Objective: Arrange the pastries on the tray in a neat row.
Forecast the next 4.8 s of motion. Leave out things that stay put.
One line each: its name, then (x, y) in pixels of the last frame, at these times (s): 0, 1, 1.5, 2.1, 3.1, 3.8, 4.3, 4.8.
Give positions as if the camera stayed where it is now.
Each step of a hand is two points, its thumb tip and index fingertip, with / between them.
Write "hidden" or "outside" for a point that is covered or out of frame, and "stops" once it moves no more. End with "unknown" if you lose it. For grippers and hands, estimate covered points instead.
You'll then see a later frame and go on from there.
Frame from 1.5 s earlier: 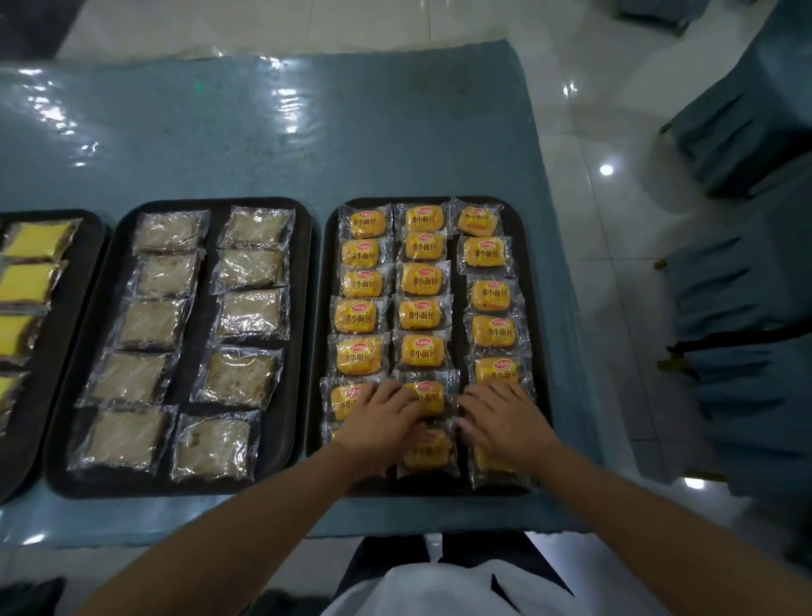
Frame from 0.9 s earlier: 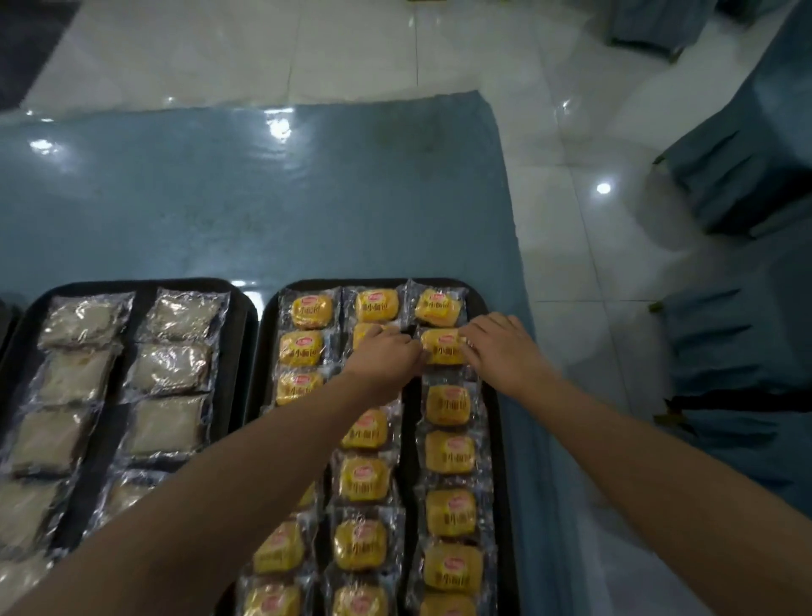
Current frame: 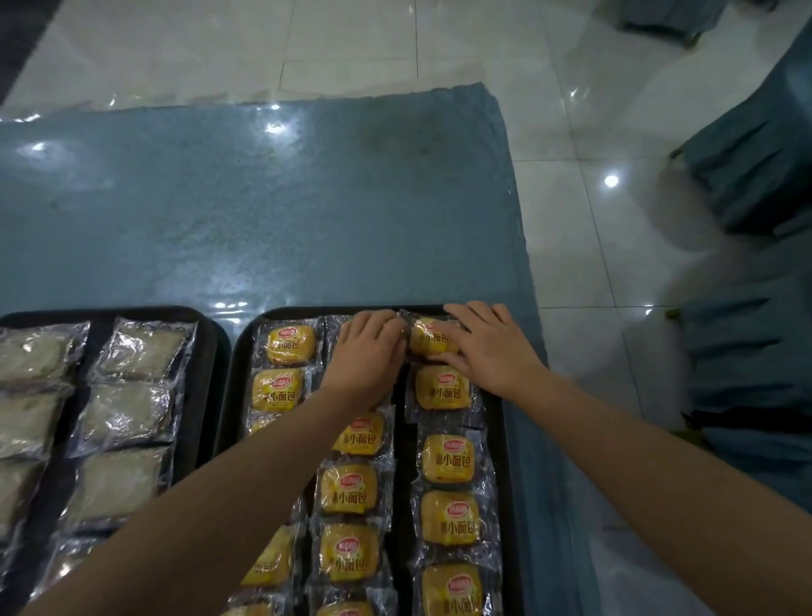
wrapped small golden bun: (448, 458) (448, 458) (448, 458) (448, 458) (449, 460) (442, 440) (435, 446) (435, 446)
wrapped small golden bun: (450, 518) (450, 518) (450, 518) (450, 518) (450, 518) (450, 518) (453, 519) (447, 496)
left hand: (402, 338)/(404, 323) (383, 349)/(392, 318) (419, 349)/(422, 324) (430, 393)/(430, 359) (444, 474)/(451, 421) (424, 471)/(421, 432) (435, 545)/(437, 494) (424, 524)/(424, 486)
right hand: (446, 359)/(441, 327) (439, 359)/(400, 332) (470, 362)/(461, 335) (463, 412)/(461, 374) (464, 481)/(466, 432) (457, 467)/(453, 427) (470, 548)/(470, 497) (464, 516)/(459, 479)

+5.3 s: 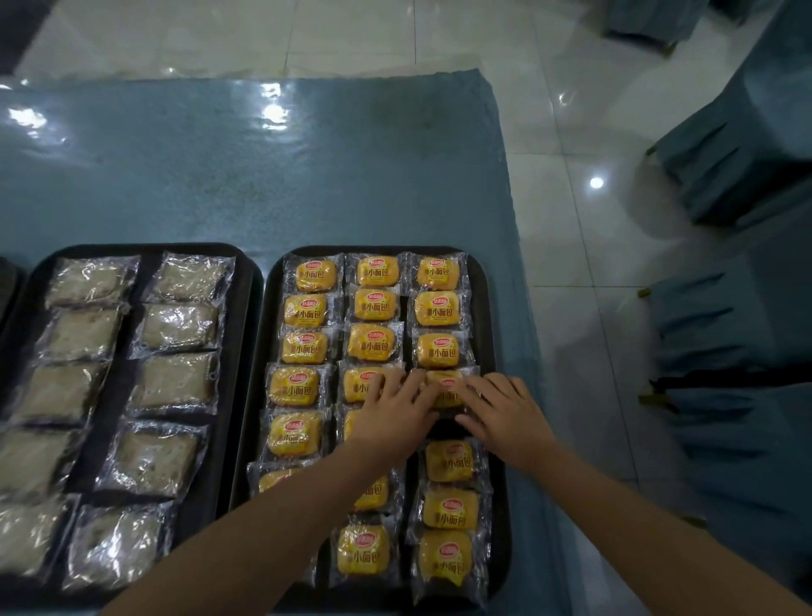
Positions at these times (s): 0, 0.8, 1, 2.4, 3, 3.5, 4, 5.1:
wrapped small golden bun: (449, 461) (446, 437) stops
wrapped small golden bun: (445, 558) (445, 558) (445, 558) (452, 552) (451, 536) stops
left hand: (435, 411)/(432, 382) (431, 459)/(431, 424) (431, 461)/(429, 422) (435, 594)/(437, 551) (425, 584)/(438, 539) (373, 531)/(387, 492) (203, 498)/(200, 493) (152, 289)/(168, 260)
right hand: (459, 414)/(460, 387) (465, 462)/(465, 428) (464, 464)/(465, 430) (465, 590)/(463, 546) (470, 566)/(466, 529) (455, 517)/(458, 494) (293, 456)/(306, 449) (197, 303)/(206, 270)

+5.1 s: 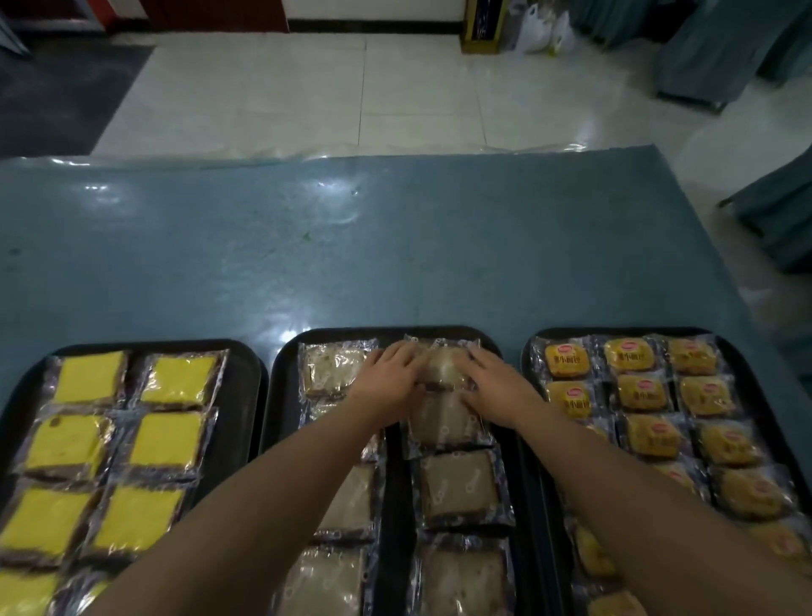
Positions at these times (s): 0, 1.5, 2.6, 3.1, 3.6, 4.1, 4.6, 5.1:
wrapped brown square pastry: (445, 419) (433, 431) (435, 423) stops
wrapped brown square pastry: (458, 485) (458, 485) (437, 502) stops
wrapped brown square pastry: (464, 579) (464, 579) (464, 579) (464, 579) (449, 590) (448, 581) stops
left hand: (423, 381)/(427, 347) (395, 462)/(418, 419) (405, 542)/(419, 493) (418, 549)/(428, 497) outside/(432, 583) outside outside outside
right hand: (459, 393)/(455, 356) (460, 458)/(444, 428) (463, 527)/(442, 487) (468, 541)/(453, 495) outside/(465, 581) outside/(468, 615) outside outside

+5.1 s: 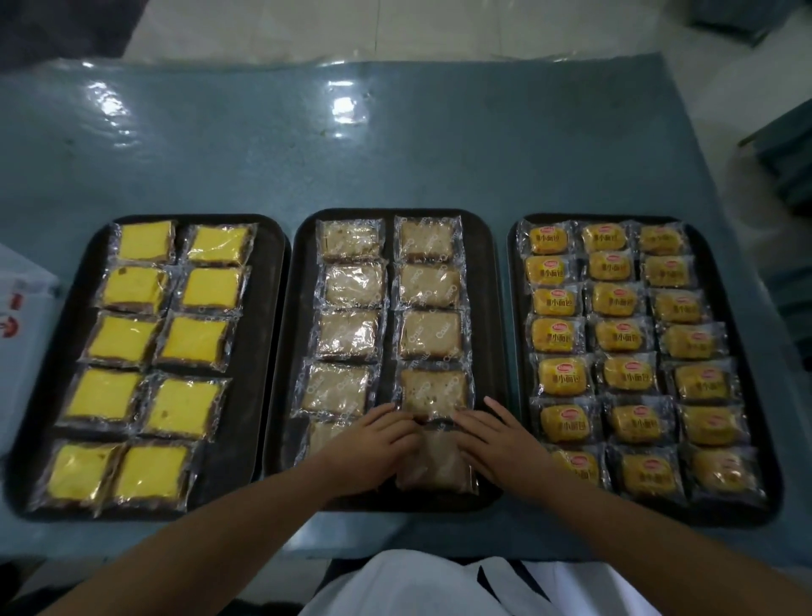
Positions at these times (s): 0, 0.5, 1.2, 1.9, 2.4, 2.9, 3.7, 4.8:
left hand: (402, 460)/(415, 442) (355, 294)/(363, 285) (346, 250)/(356, 234) (335, 310)/(342, 289) (338, 310)/(343, 291) (335, 360)/(342, 330) (330, 363)/(341, 334) (317, 434)/(339, 394)
right hand: (464, 456)/(454, 437) (403, 293)/(406, 298) (373, 257)/(368, 233) (377, 312)/(370, 288) (395, 304)/(366, 270) (371, 372)/(365, 346) (381, 375)/(372, 339) (396, 432)/(365, 397)

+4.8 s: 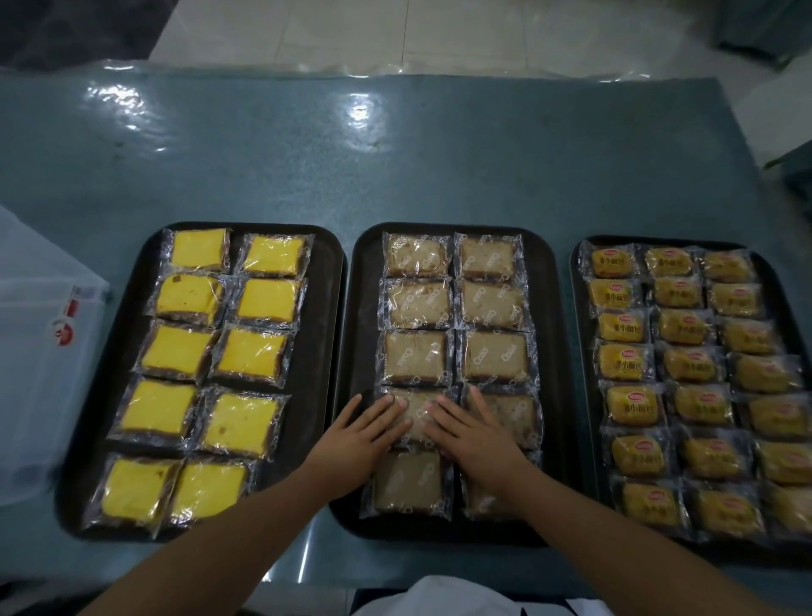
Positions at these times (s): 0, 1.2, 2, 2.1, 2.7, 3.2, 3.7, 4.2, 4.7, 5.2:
left hand: (378, 457)/(403, 415) (386, 528)/(406, 496) (270, 437)/(258, 447) (242, 414)/(226, 432) (236, 280)/(246, 269) (259, 266)/(270, 243) (252, 271)/(265, 249) (250, 314)/(262, 283) (248, 334)/(265, 317) (244, 327)/(262, 301)
right hand: (459, 457)/(429, 420) (454, 520)/(439, 494) (318, 425)/(329, 420) (293, 406)/(305, 401) (281, 298)/(286, 300) (283, 272)/(282, 249) (293, 292)/(286, 251) (275, 314)/(276, 293) (309, 347)/(280, 314) (300, 334)/(279, 304)

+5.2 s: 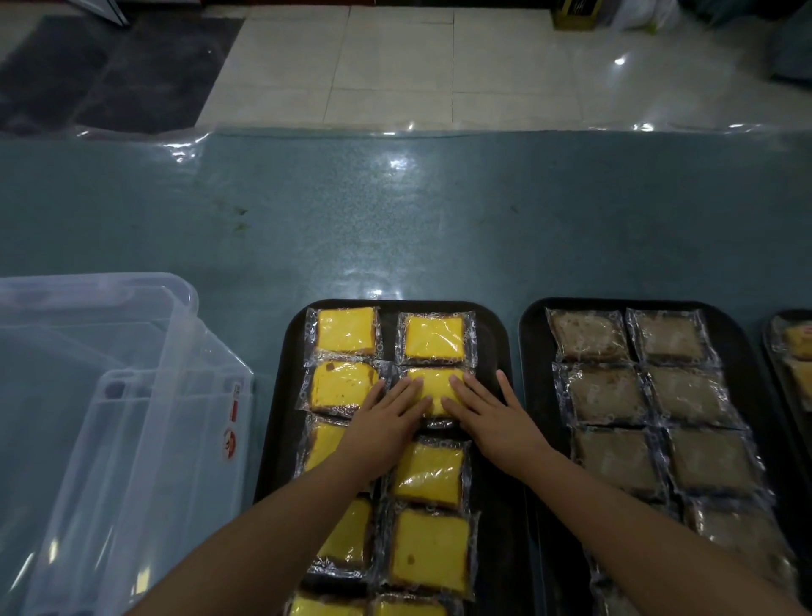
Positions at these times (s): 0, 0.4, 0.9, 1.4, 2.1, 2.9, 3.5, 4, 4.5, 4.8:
wrapped yellow square cake: (430, 549) (430, 549) (430, 549) (430, 549) (437, 550) (441, 534) stops
wrapped yellow square cake: (409, 608) (409, 608) (409, 608) (409, 608) (409, 608) (409, 608) outside outside stops
left hand: (412, 425)/(428, 393) (406, 505)/(410, 471) (417, 499)/(420, 472) (408, 498)/(423, 461) (404, 570)/(415, 526) (407, 571)/(421, 524) outside outside (398, 537)/(403, 497) (368, 396)/(365, 364)
right hand: (471, 431)/(446, 396) (459, 516)/(443, 481) (462, 502)/(454, 472) (472, 506)/(457, 471) (462, 590)/(451, 544) (481, 582)/(463, 538) outside outside (453, 558)/(448, 509) (426, 422)/(426, 386)

